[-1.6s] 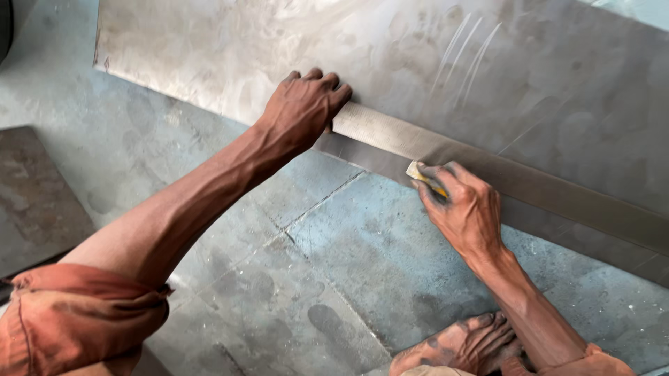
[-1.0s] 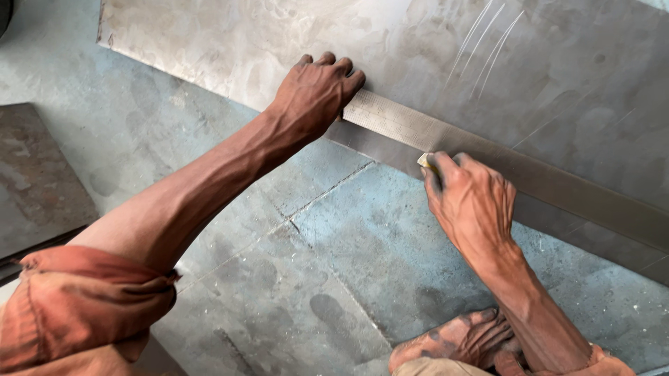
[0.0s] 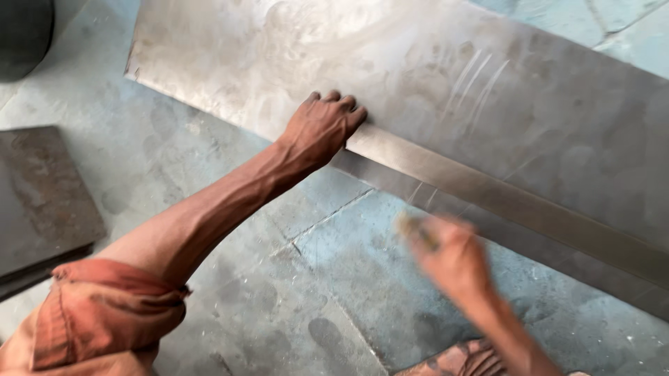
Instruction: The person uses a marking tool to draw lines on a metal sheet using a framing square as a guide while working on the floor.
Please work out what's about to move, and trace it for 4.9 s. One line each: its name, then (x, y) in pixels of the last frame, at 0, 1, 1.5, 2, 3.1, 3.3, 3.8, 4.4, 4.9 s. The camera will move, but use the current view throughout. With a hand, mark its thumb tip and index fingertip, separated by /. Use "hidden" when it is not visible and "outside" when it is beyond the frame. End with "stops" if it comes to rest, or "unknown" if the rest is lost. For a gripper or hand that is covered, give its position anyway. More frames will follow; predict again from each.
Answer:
steel framing square: (538, 214) (544, 218) (553, 209) (487, 179) outside outside outside outside outside
yellow marking tool: (418, 232) (437, 208) (392, 269) hidden (598, 294) (582, 286) (590, 289) (592, 291) (596, 294)
left hand: (344, 138)/(359, 112) (345, 130)/(362, 114) (344, 127)/(359, 110) (348, 137)/(355, 105) outside outside outside outside outside
right hand: (394, 242)/(406, 230) (427, 221)/(442, 222) (374, 271)/(386, 254) outside (548, 293)/(632, 279) (536, 293)/(605, 289) (544, 300)/(627, 267) (547, 298)/(626, 268) (548, 302)/(632, 271)

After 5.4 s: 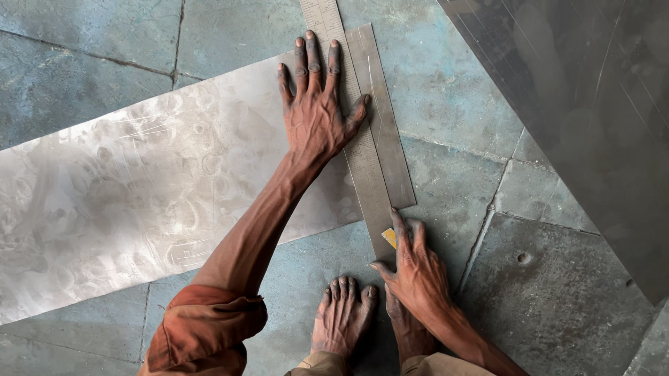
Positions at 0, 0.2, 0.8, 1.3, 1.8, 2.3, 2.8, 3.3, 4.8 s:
steel framing square: (346, 73) (342, 72) (348, 85) (352, 86) (345, 91) (353, 88) (353, 98) (346, 75) (349, 82)
yellow marking tool: (390, 238) (389, 240) (419, 141) (404, 233) (372, 59) (414, 246) (423, 252) (394, 221) (446, 212)
left hand: (368, 100)/(333, 43) (365, 99)/(331, 41) (362, 123)/(340, 51) (351, 136)/(345, 48) (349, 142)/(338, 51) (353, 140)/(344, 45) (361, 137)/(337, 51) (365, 96)/(327, 37) (370, 101)/(343, 38)
right hand: (375, 269)/(398, 208) (374, 269)/(396, 209) (424, 146)/(428, 122) (415, 239)/(402, 211) (378, 82)/(377, 45) (427, 254)/(419, 230) (428, 264)/(416, 235) (373, 258)/(403, 208) (443, 221)/(435, 211)

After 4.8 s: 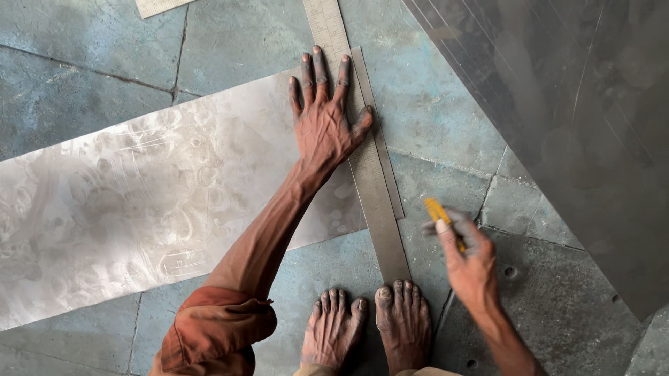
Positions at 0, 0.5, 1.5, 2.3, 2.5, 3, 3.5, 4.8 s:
steel framing square: (350, 96) (353, 91) (353, 88) (343, 86) (349, 93) (359, 95) (358, 98) (231, 150)
long rectangular metal sheet: (155, 198) (155, 198) (155, 198) (155, 198) (155, 198) (155, 198) (155, 198) (266, 161)
yellow marking tool: (441, 219) (399, 240) (395, 236) (433, 168) (382, 80) (415, 256) (416, 261) (547, 124)
left hand: (370, 114)/(345, 56) (370, 110)/(344, 54) (370, 109)/(343, 54) (369, 105)/(341, 49) (355, 135)/(349, 64) (356, 137)/(356, 63) (356, 135)/(357, 58) (222, 237)/(199, 243)
right hand: (439, 229)/(431, 219) (381, 270)/(405, 221) (382, 265)/(406, 218) (432, 168)/(433, 147) (388, 98)/(387, 64) (425, 274)/(421, 251) (424, 272)/(419, 245) (503, 156)/(517, 143)

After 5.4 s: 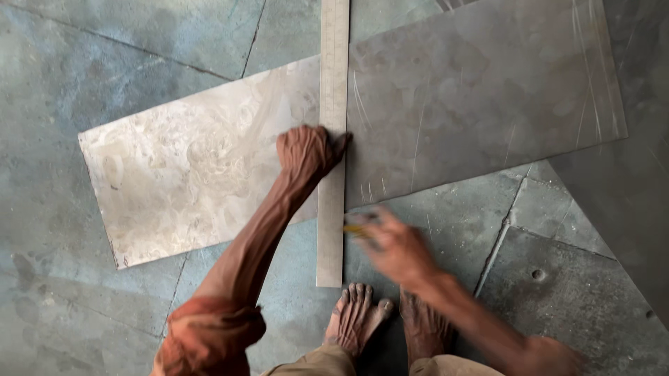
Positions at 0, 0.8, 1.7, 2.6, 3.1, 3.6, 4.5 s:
steel framing square: (333, 89) (319, 87) (318, 88) (320, 88) (315, 97) (318, 94) (320, 89)
yellow marking tool: (358, 229) (351, 223) (352, 222) (351, 217) (380, 148) (365, 208) (368, 199)
left hand: (348, 141)/(314, 147) (339, 118)/(318, 78) (338, 118)/(315, 79) (339, 119)/(319, 79) (335, 124)/(316, 82) (326, 113)/(320, 77) (329, 112)/(322, 78)
right hand: (359, 242)/(351, 224) (335, 255)/(362, 202) (338, 252)/(362, 202) (340, 249)/(361, 202) (386, 152)/(387, 147) (375, 213)/(366, 188) (382, 221)/(374, 196)

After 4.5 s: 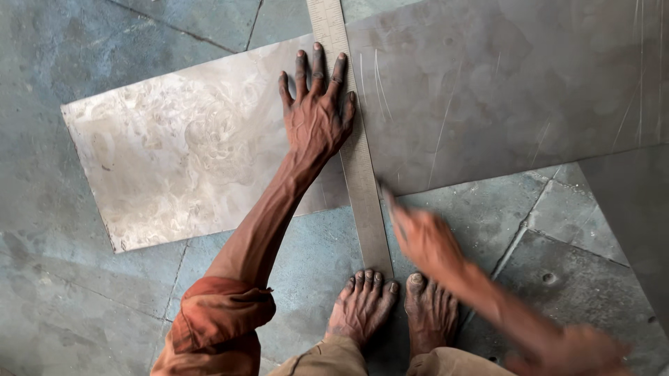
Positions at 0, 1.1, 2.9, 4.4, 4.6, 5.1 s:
steel framing square: (340, 73) (344, 73) (347, 72) (350, 65) (354, 67) (349, 65)
yellow marking tool: (389, 198) (371, 225) (394, 205) (380, 220) stops
left hand: (349, 101)/(342, 58) (365, 102)/(335, 52) (355, 91)/(350, 46) (371, 96)/(338, 42) stops
right hand: (403, 223)/(395, 195) (360, 257)/(388, 206) (408, 223)/(401, 195) (364, 250)/(396, 195) stops

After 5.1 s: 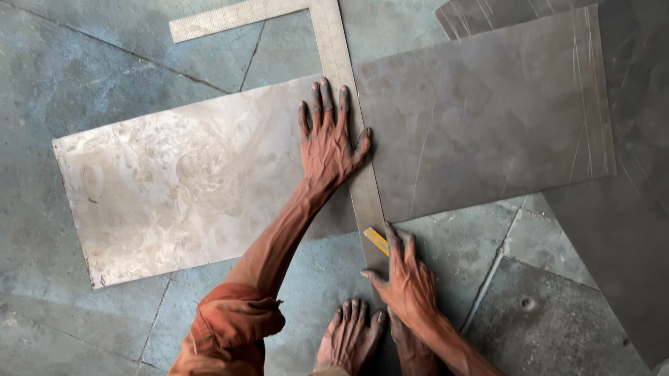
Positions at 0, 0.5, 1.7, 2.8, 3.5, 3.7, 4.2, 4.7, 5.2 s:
steel framing square: (345, 102) (346, 98) (357, 102) (350, 97) (354, 91) (355, 81) (347, 81) (279, 64) (256, 88)
long rectangular metal sheet: (339, 149) (339, 149) (339, 149) (339, 149) (339, 149) (339, 149) (339, 149) (339, 149) (389, 148)
yellow marking tool: (377, 241) (379, 241) (389, 239) (392, 240) (381, 105) (411, 249) (408, 261) (609, 168) outside
left hand: (368, 131)/(339, 85) (368, 132)/(344, 84) (377, 130)/(351, 81) (375, 125)/(349, 76) (362, 107)/(351, 65) (361, 103)/(352, 61) (357, 107)/(338, 69) (294, 133)/(277, 83) (251, 170)/(221, 137)
right hand: (363, 275)/(391, 220) (365, 276)/(391, 223) (374, 273)/(400, 221) (384, 264)/(402, 219) (397, 138)/(395, 121) (420, 258)/(409, 227) (419, 285)/(412, 256) (603, 173)/(610, 166) outside

